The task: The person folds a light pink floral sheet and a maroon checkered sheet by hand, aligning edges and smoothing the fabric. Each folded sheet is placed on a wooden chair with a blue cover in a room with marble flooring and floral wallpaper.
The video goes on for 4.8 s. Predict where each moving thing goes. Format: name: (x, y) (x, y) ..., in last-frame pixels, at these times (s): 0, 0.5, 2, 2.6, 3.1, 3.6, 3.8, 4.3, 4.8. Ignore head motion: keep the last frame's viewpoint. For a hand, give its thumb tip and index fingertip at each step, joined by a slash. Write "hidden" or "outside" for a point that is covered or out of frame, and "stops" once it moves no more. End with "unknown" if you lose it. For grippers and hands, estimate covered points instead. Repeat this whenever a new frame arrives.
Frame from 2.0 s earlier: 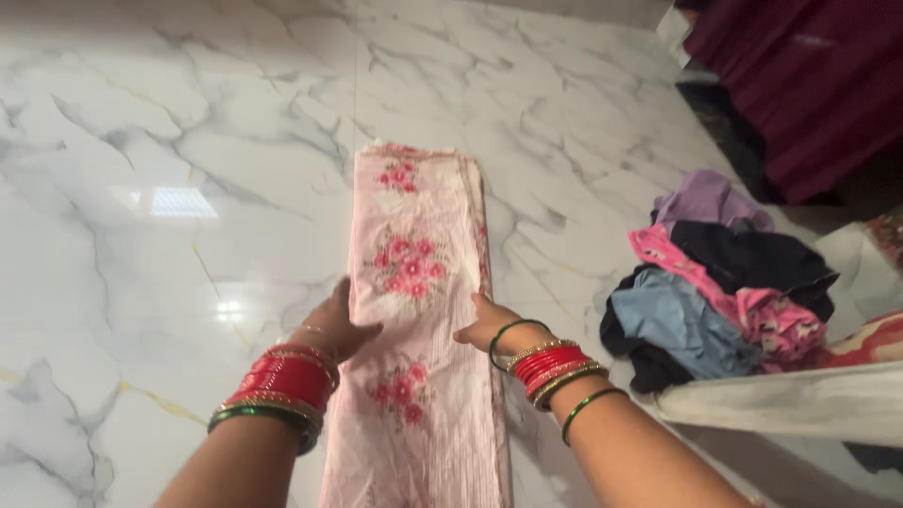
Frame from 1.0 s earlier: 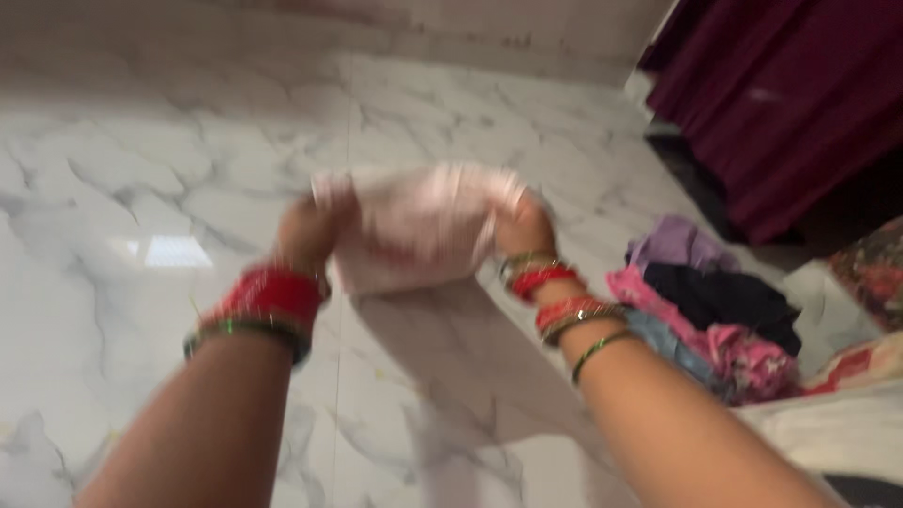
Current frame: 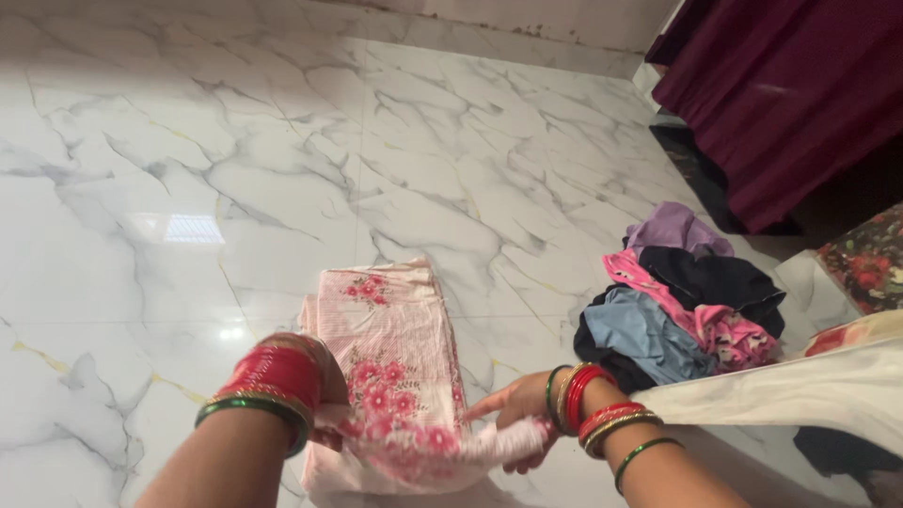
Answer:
light pink floral sheet: (395, 388) (407, 375) (402, 349) (456, 193) hidden hidden hidden hidden hidden
left hand: (333, 364)/(320, 373) (328, 291)/(327, 305) (306, 281)/(294, 256) outside unknown
right hand: (500, 441)/(476, 423) (481, 272)/(468, 289) (494, 255)/(496, 248) unknown

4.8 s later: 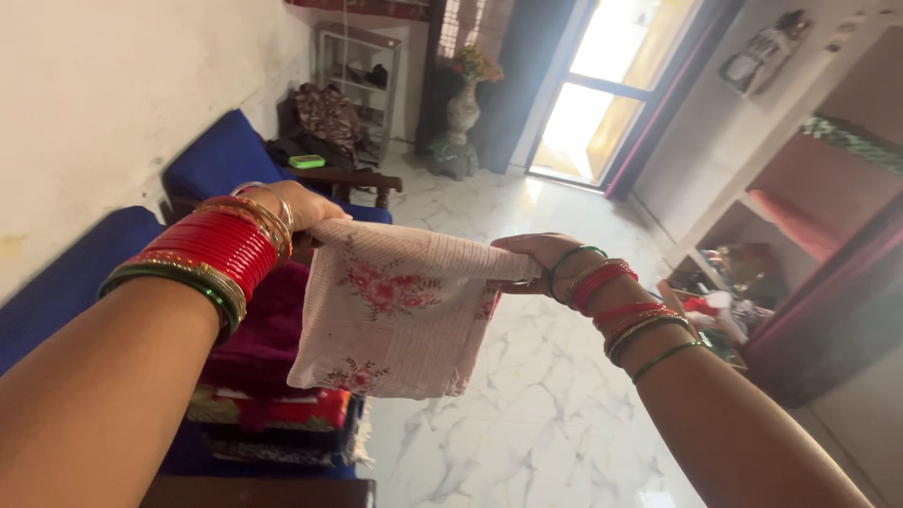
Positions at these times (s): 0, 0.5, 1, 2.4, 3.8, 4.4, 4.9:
light pink floral sheet: (398, 308) (359, 216) (338, 321) (344, 320) hidden hidden hidden
thin white fabric strip: hidden hidden hidden hidden (700, 339) outside outside
left hand: (342, 223)/(336, 233) (297, 172)/(276, 128) (277, 361)/(237, 344) (347, 381)/(327, 320) (659, 335)/(670, 324) outside outside
right hand: (504, 243)/(492, 249) (446, 186)/(439, 182) (401, 367)/(389, 356) (355, 386)/(357, 327) (728, 331)/(703, 309) outside outside

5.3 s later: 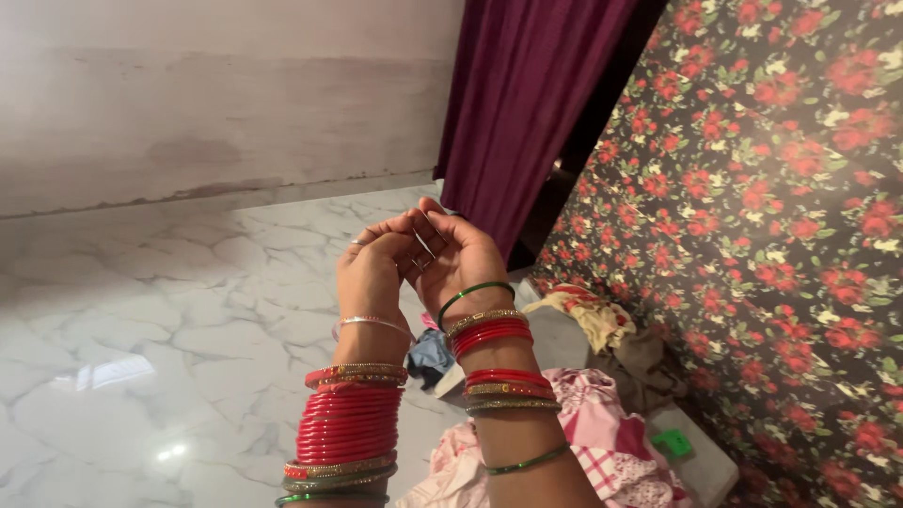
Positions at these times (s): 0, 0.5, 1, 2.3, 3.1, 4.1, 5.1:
light pink floral sheet: (449, 473) (449, 473) (449, 473) (453, 475) (458, 402) (559, 344) (562, 422)
thin white fabric strip: (426, 243) (513, 254) (557, 260) hidden hidden hidden hidden
left hand: (399, 233)/(404, 222) (496, 234)/(501, 225) (518, 262)/(518, 264) (396, 348)/(394, 354) (435, 327)/(438, 311) (516, 190)/(483, 216) (596, 184)/(540, 167)
right hand: (439, 215)/(426, 204) (532, 217)/(518, 210) (572, 245)/(563, 242) (467, 405)/(464, 382) (474, 323)/(476, 326) (575, 115)/(578, 135) (534, 195)/(517, 177)

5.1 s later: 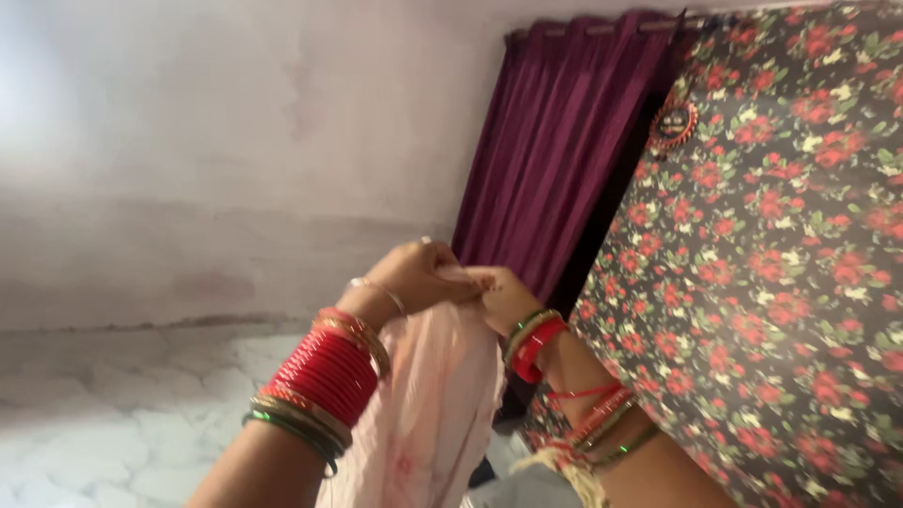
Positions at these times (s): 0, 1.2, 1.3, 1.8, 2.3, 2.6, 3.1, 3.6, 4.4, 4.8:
light pink floral sheet: (423, 409) (388, 437) (385, 433) (391, 461) (390, 435) (389, 426) (409, 426) (427, 445) (462, 406) (431, 437)
left hand: (474, 288)/(448, 281) (406, 335)/(383, 320) (378, 350)/(345, 337) (379, 320)/(384, 327) (381, 307)/(389, 317) (368, 301)/(375, 313) (391, 337)/(384, 372) (407, 335)/(413, 345) (313, 335)/(322, 334) (431, 297)/(434, 293)
right hand: (451, 301)/(441, 290) (424, 330)/(410, 317) (460, 308)/(450, 303) (420, 323)/(418, 305) (405, 335)/(401, 339) (423, 332)/(411, 351) (471, 267)/(465, 279) (471, 302)/(466, 300) (659, 244)/(652, 253) (465, 310)/(465, 303)

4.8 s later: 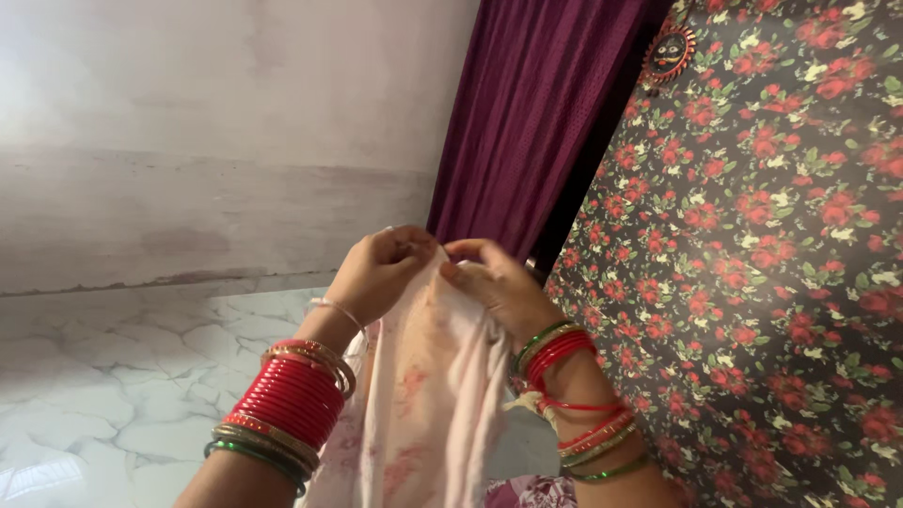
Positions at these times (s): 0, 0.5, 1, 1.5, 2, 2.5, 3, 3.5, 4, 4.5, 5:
light pink floral sheet: (420, 395) (456, 352) (428, 381) (445, 358) (427, 373) (438, 352) (432, 384) (438, 380) (390, 385) (385, 423) (388, 413)
left hand: (422, 252)/(425, 248) (398, 256)/(389, 280) (440, 234)/(437, 243) (407, 269)/(399, 286) (454, 239)/(444, 244) (391, 254)/(352, 287) (457, 263)/(456, 261) (405, 319)/(380, 317) (306, 273)/(311, 297) (393, 314)/(395, 299) (384, 299)/(388, 312)
right hand: (458, 266)/(458, 259) (627, 168)/(622, 190) (462, 254)/(458, 244) (595, 193)/(582, 205) (471, 246)/(456, 247) (606, 221)/(595, 231) (461, 282)/(451, 276) (495, 265)/(479, 270) (476, 272)/(485, 271) (389, 292)/(394, 288) (405, 300)/(405, 282)

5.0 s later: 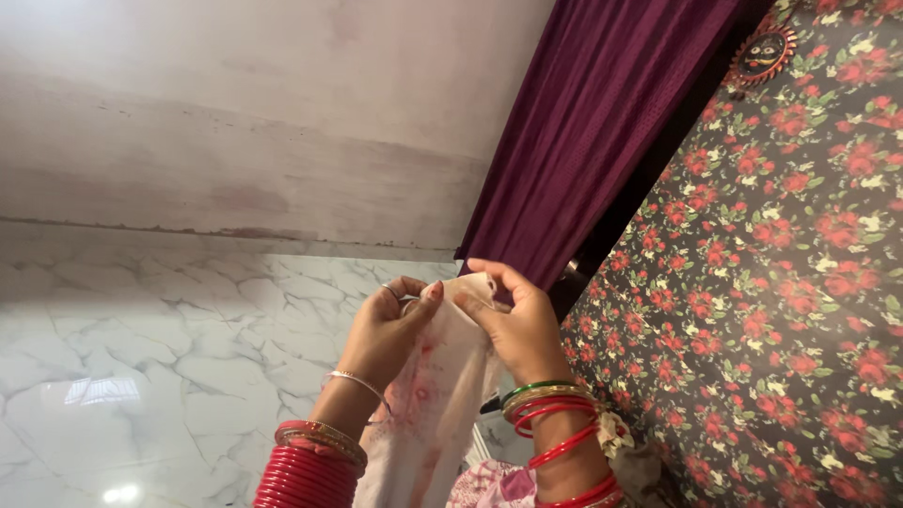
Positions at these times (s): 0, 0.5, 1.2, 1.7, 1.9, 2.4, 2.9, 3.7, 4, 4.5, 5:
light pink floral sheet: (427, 402) (426, 410) (405, 420) (408, 390) (433, 361) (482, 329) (492, 353) (473, 377) (480, 386) (501, 376) (487, 368)
left hand: (437, 289)/(439, 301) (427, 292)/(423, 281) (423, 285)/(444, 276) (451, 257)/(421, 292) (456, 305)/(426, 320) (404, 303)/(385, 303) (387, 296)/(399, 285) (405, 376)/(405, 360) (505, 348)/(493, 332) (486, 352)/(483, 338) (436, 256)/(433, 264)
right hand: (459, 293)/(460, 275) (490, 272)/(476, 279) (423, 326)/(433, 305) (473, 235)/(464, 246) (510, 195)/(501, 204) (793, 69)/(789, 73) (874, 73)/(853, 91) (664, 145)/(647, 155) (616, 171)/(600, 188) (673, 137)/(656, 153) (729, 179)/(715, 188)

